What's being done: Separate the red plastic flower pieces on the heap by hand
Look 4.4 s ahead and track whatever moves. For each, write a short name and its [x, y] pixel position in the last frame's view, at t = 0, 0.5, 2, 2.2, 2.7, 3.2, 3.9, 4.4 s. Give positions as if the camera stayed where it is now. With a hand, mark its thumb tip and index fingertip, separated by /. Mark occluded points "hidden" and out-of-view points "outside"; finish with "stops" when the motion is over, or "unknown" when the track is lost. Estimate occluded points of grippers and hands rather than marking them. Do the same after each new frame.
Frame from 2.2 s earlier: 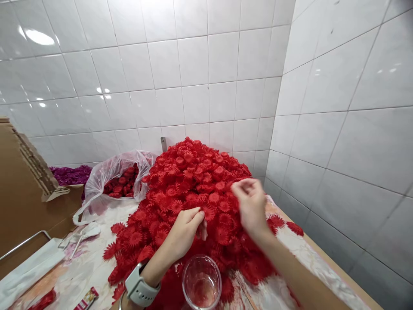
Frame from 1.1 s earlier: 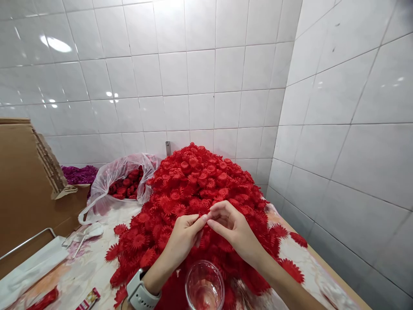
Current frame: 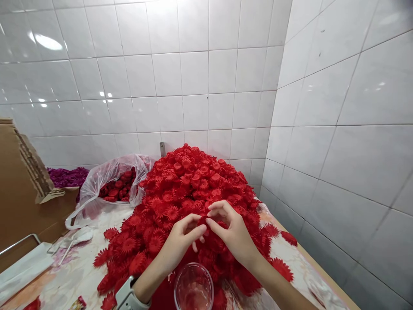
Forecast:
small stack of red plastic flower pieces: [205, 220] [202, 216] [186, 223] [208, 213] [210, 215] [209, 217] [204, 219] [198, 221]
left hand: [206, 227]/[207, 228] [203, 219]/[203, 223] [194, 222]/[191, 229] [205, 219]/[205, 215] [208, 221]/[207, 229] [215, 225]/[215, 213] [210, 223]/[205, 230] [204, 223]/[200, 229]
right hand: [207, 218]/[209, 212] [209, 217]/[212, 212] [233, 197]/[241, 195] [215, 211]/[223, 208] [221, 211]/[226, 210] [211, 217]/[220, 211] [210, 224]/[213, 219] [239, 197]/[247, 194]

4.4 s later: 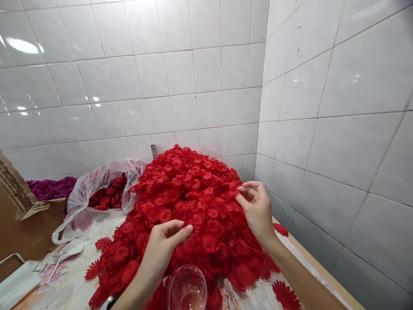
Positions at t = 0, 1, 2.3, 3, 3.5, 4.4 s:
small stack of red plastic flower pieces: [189, 223] [192, 224] [197, 232] [203, 212] [197, 219] [170, 194]
left hand: [195, 225]/[192, 231] [195, 225]/[194, 230] [199, 232]/[197, 241] [204, 217]/[205, 217] [203, 223]/[196, 229] [171, 198]/[170, 197]
right hand: [229, 195]/[237, 192] [198, 228]/[198, 224] [221, 201]/[225, 200] [205, 214]/[211, 208] [203, 222]/[205, 214] [243, 186]/[249, 184]

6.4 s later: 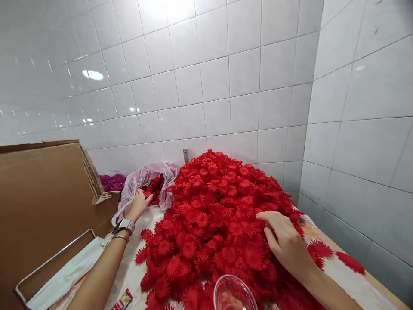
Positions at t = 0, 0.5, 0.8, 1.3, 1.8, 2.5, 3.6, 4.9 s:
thick stack of dark red plastic flower pieces: [148, 195] [176, 195] [182, 201] [179, 205] [177, 210] [185, 208] [180, 217] [177, 234]
left hand: [153, 193]/[149, 192] [169, 184]/[178, 204] [178, 189]/[179, 210] [177, 197]/[187, 198] [172, 195]/[180, 205] [183, 199]/[187, 194] [177, 196]/[181, 205] [168, 210]/[178, 216]
right hand: [268, 224]/[257, 220] [268, 226]/[255, 222] [268, 225]/[255, 223] [267, 228]/[255, 225] [266, 228]/[254, 226] [266, 229]/[253, 227] [265, 230]/[253, 228] [263, 224]/[252, 222]

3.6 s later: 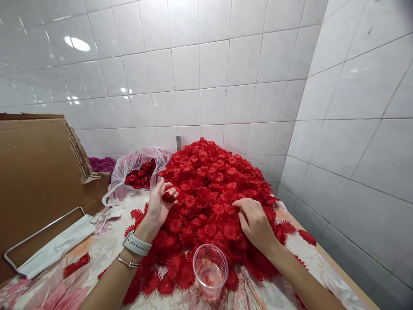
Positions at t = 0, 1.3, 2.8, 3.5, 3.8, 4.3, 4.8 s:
thick stack of dark red plastic flower pieces: [168, 197] [164, 211] [183, 253] [205, 214] [202, 228] [213, 237] [215, 242]
left hand: [166, 179]/[170, 186] [157, 190]/[166, 195] [174, 226]/[190, 224] [201, 193]/[212, 200] [202, 205]/[213, 214] [212, 213]/[224, 222] [220, 220]/[230, 220]
right hand: [243, 210]/[233, 208] [241, 204]/[232, 202] [176, 247]/[183, 256] [210, 209]/[200, 208] [215, 233]/[202, 227] [227, 243]/[210, 236] [228, 235]/[210, 225]

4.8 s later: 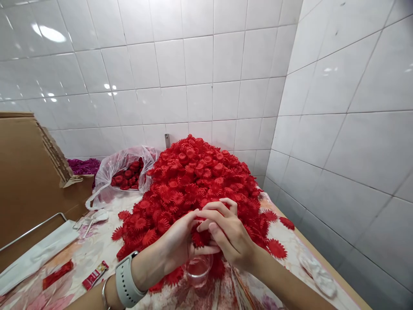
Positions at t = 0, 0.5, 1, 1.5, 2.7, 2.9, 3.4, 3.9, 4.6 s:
thick stack of dark red plastic flower pieces: [201, 236] [199, 235] [194, 233] [202, 242] [198, 205] [204, 200] [203, 204] [205, 208] [204, 208]
left hand: [206, 215]/[215, 214] [203, 210]/[215, 218] [198, 205]/[210, 218] [210, 222]/[213, 257] [195, 190]/[206, 197] [200, 195]/[206, 196] [205, 207]/[208, 201] [209, 215]/[209, 207] [207, 215]/[214, 204]
right hand: [212, 228]/[194, 221] [213, 228]/[196, 224] [206, 233]/[192, 225] [238, 202]/[227, 198] [202, 208]/[198, 198] [207, 200]/[209, 191] [208, 207]/[206, 205] [212, 210]/[210, 214] [211, 212]/[213, 210]

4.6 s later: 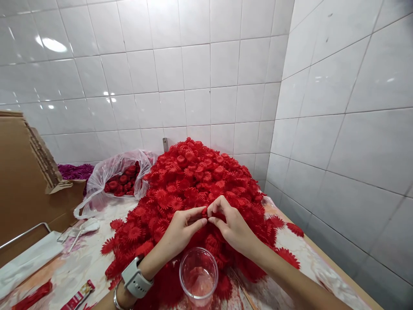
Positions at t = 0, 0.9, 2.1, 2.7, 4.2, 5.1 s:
left hand: [209, 221]/[216, 208] [210, 220]/[214, 206] [203, 214]/[203, 197] [207, 221]/[207, 202] [206, 216]/[198, 215] [204, 217]/[200, 221]
right hand: [213, 217]/[215, 215] [212, 217]/[214, 217] [212, 209]/[211, 203] [211, 218]/[207, 207] [215, 215]/[215, 207] [217, 211]/[219, 210]

